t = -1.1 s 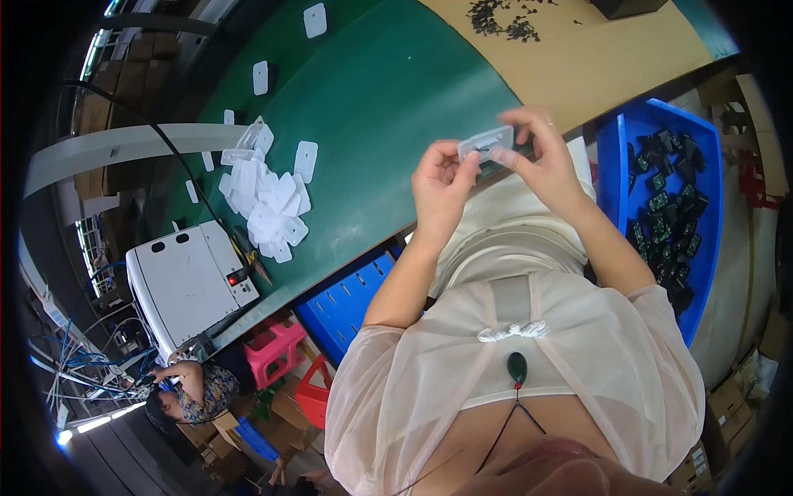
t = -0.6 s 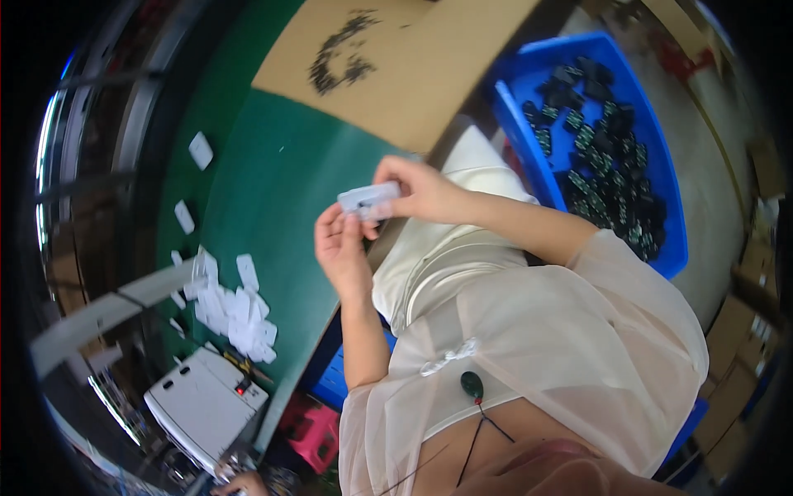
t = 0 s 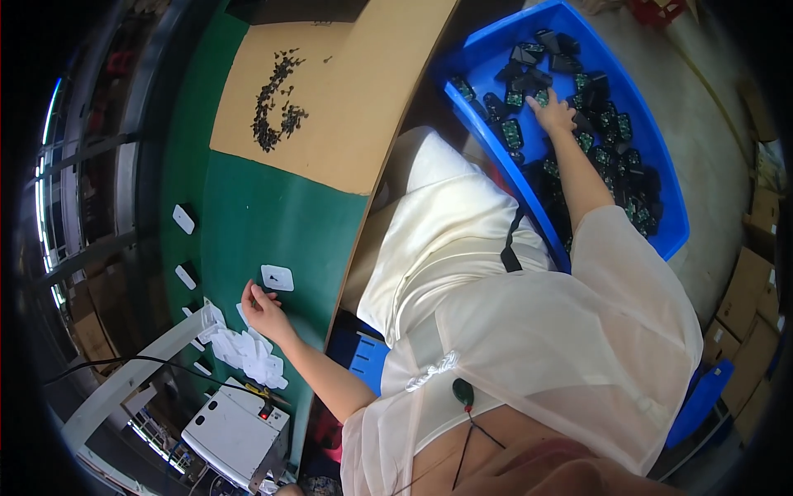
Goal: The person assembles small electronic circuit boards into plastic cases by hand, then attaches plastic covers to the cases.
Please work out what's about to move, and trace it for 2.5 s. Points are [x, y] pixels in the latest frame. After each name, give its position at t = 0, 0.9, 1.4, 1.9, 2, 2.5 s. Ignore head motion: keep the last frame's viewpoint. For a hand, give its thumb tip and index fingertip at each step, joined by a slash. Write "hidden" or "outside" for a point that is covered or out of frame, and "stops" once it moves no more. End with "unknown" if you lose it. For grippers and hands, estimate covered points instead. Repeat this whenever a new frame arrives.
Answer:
translucent white plastic cover: [278, 278] [276, 261] [296, 260] [320, 264] [320, 261] hidden
black plastic case with circuit board: hidden [423, 67] [247, 186] [305, 228] [309, 230] [309, 274]
black plastic case with circuit board: hidden [431, 55] [277, 148] [262, 173] stops
left hand: [254, 283]/[254, 278] [292, 259]/[258, 266] [305, 267]/[271, 267] [328, 280]/[296, 273] [327, 277]/[296, 270] [314, 288]/[288, 275]
right hand: [527, 96]/[551, 87] [416, 80]/[420, 39] [261, 179]/[232, 181] [322, 227]/[282, 223] [323, 230]/[289, 223] [319, 272]/[295, 268]

